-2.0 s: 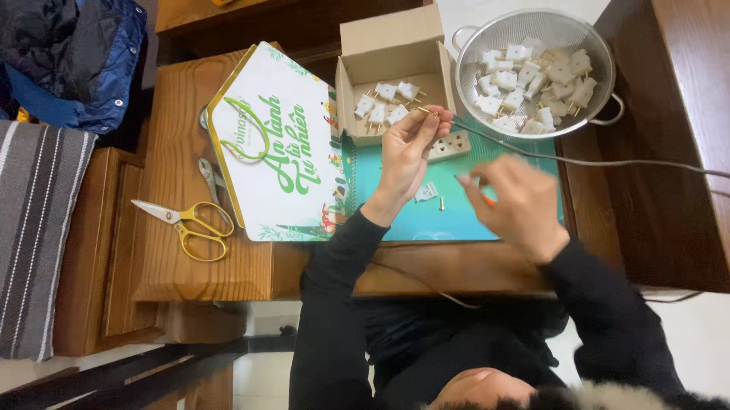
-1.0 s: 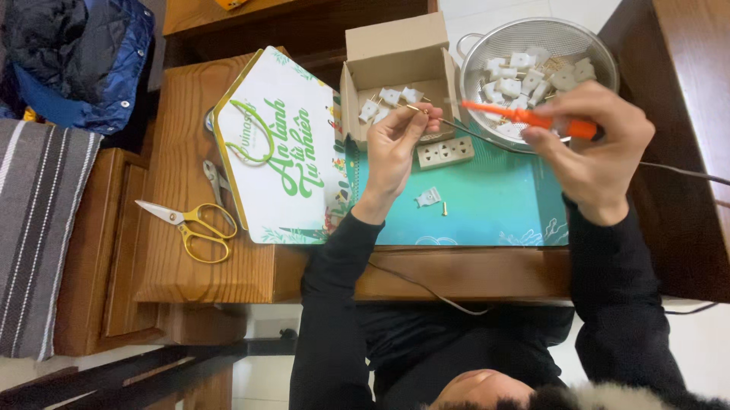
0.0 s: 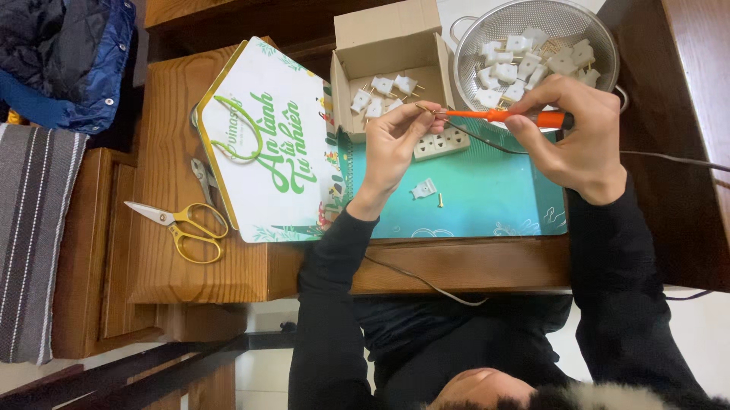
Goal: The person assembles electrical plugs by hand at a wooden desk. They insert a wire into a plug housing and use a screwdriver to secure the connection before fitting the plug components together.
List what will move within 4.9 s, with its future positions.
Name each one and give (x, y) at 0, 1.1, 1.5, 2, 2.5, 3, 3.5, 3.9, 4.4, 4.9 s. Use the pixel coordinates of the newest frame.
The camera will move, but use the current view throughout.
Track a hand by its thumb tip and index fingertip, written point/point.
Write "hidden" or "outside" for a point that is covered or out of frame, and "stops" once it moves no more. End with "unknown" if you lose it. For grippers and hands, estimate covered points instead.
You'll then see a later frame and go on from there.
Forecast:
orange screwdriver: (508, 116) (510, 111) (512, 105) (510, 106) (511, 106) (511, 100) (507, 112) (505, 108) (501, 104) (500, 112)
dark electrical cord with brass pin: (508, 149) (524, 163) stops
left hand: (432, 116)/(439, 108) (445, 122)/(452, 117) (445, 123)/(452, 118) (442, 121)/(448, 114) (442, 122)/(449, 117) (440, 120)/(447, 114) (437, 120)/(444, 114) stops
right hand: (508, 111)/(518, 113) (504, 109)/(533, 105) (507, 98)/(540, 89) (502, 104)/(525, 95) (513, 94)/(536, 91) (505, 102)/(530, 88) (502, 123)/(511, 106) (500, 111)/(517, 97) (493, 121)/(513, 94) (498, 113)/(507, 104)

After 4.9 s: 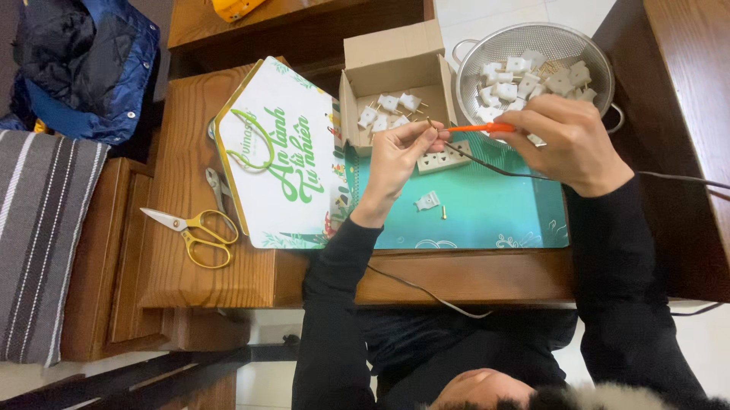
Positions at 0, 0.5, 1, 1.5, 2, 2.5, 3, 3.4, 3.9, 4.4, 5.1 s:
orange screwdriver: (497, 128) (498, 130) (501, 132) (502, 132) (485, 116) (462, 137) (469, 135) (472, 129) (478, 122) (471, 132) (471, 129)
dark electrical cord with brass pin: (519, 174) (520, 179) (520, 177) (518, 174) (499, 153) (565, 173) (566, 172) (568, 172) (574, 171) stops
left hand: (436, 133)/(443, 125) (439, 134)/(445, 126) (443, 136)/(447, 129) (442, 135)/(447, 129) (423, 120)/(429, 112) (434, 127)/(434, 111) (439, 131)/(439, 113) (440, 130)/(440, 116) (444, 136)/(434, 109) stops
right hand: (496, 129)/(504, 120) (501, 129)/(501, 124) (493, 138)/(502, 125) (492, 136)/(502, 126) (485, 121)/(489, 116) (447, 146)/(452, 131) (453, 140)/(453, 131) (463, 136)/(462, 131) (469, 132)/(468, 125) (463, 142)/(460, 134) (463, 137)/(461, 131)

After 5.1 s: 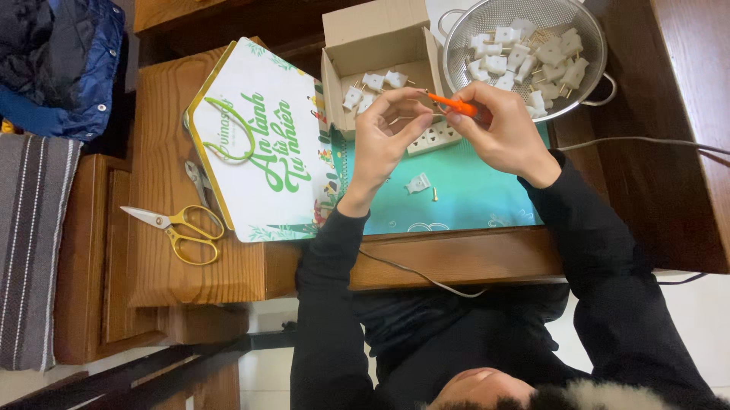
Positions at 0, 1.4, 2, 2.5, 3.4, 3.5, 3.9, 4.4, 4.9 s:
orange screwdriver: (460, 107) (465, 120) (450, 103) (453, 97) (461, 121) (461, 122) stops
dark electrical cord with brass pin: (568, 147) (554, 146) (558, 156) (564, 155) (483, 168) stops
left hand: (433, 117)/(423, 89) (408, 103)/(408, 99) (424, 108)/(420, 99) (421, 109)/(416, 101) (436, 122)/(436, 112) stops
right hand: (451, 116)/(449, 110) (435, 124)/(430, 113) (449, 102)/(438, 102) (449, 97)/(444, 94) (450, 115)/(448, 110) (454, 117)/(450, 111) (456, 115)/(452, 114) (453, 117)/(454, 113) (448, 116)/(452, 113)

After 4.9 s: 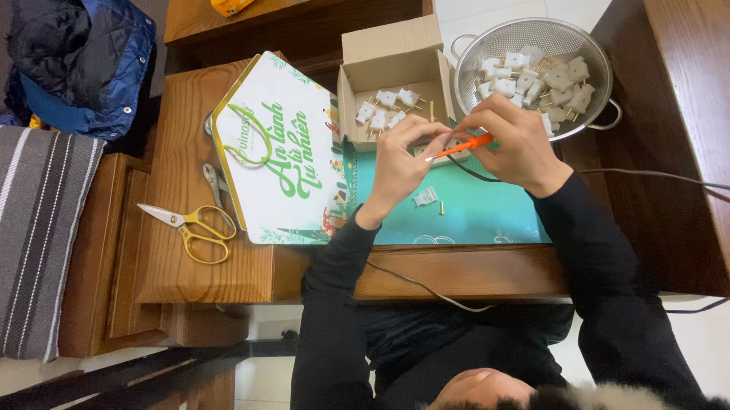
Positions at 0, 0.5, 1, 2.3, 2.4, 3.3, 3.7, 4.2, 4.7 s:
orange screwdriver: (470, 143) (471, 143) (476, 146) (470, 150) (469, 144) (477, 150) (476, 150) (481, 153) (475, 159)

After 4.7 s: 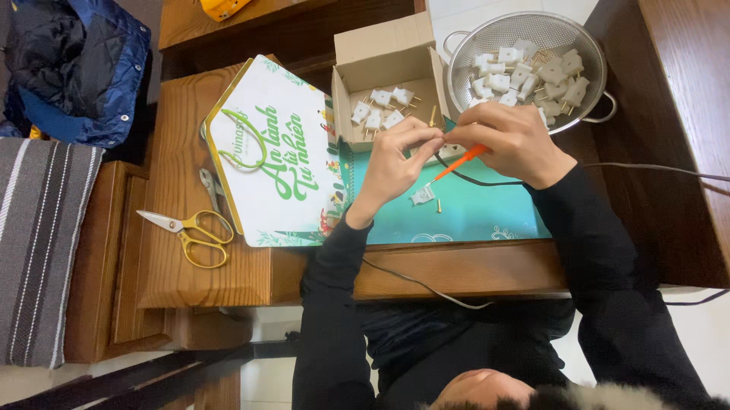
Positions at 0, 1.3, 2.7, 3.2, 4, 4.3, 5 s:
orange screwdriver: (468, 156) (475, 158) (460, 166) (481, 165) stops
dark electrical cord with brass pin: (495, 183) (495, 179) (520, 156) (583, 164) (615, 152) (621, 151) (628, 149)
left hand: (441, 139)/(446, 137) (443, 137)/(449, 139) (397, 108)/(397, 105) (446, 137)/(445, 136) (450, 213)/(441, 201) (446, 222)/(442, 208) (442, 206)/(446, 210)
right hand: (455, 130)/(454, 137) (462, 126)/(461, 130) (488, 167)/(480, 168) (441, 138)/(449, 114) (485, 99)/(485, 97) (489, 98)/(489, 98) (482, 96)/(483, 90)

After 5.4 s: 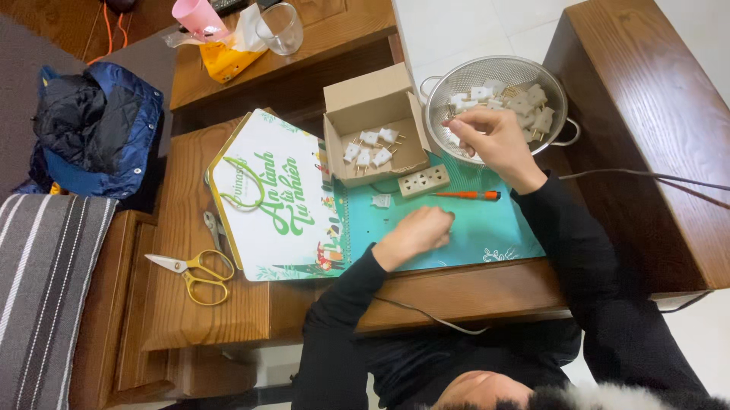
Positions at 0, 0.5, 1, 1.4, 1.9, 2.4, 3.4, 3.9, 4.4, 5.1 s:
orange screwdriver: (469, 195) (469, 195) (469, 195) (469, 195) (469, 195) (461, 176) (445, 140) (437, 147) (436, 151) (431, 152)
dark electrical cord with brass pin: (587, 172) (572, 184) (555, 184) (544, 183) (546, 187) (445, 207) (481, 220) stops
small brass plug pin: (447, 233) (391, 144) (406, 151) (415, 158) (417, 156) (379, 141) (387, 139) (388, 142) (393, 146) (387, 145)
left hand: (441, 235)/(438, 231) (387, 147)/(389, 140) (399, 154)/(400, 148) (415, 161)/(412, 154) (422, 161)/(420, 153) (374, 142)/(377, 136) (385, 148)/(383, 133) (385, 150)/(384, 133) (393, 152)/(391, 137) (389, 151)/(388, 138)
right hand: (453, 124)/(450, 122) (441, 136)/(446, 132) (430, 150)/(431, 144) (421, 161)/(422, 152) (420, 160)/(428, 161) (440, 214)/(443, 210) (452, 151)/(450, 143) (438, 150)/(431, 144) (439, 152)/(434, 150) (443, 144)/(435, 143)

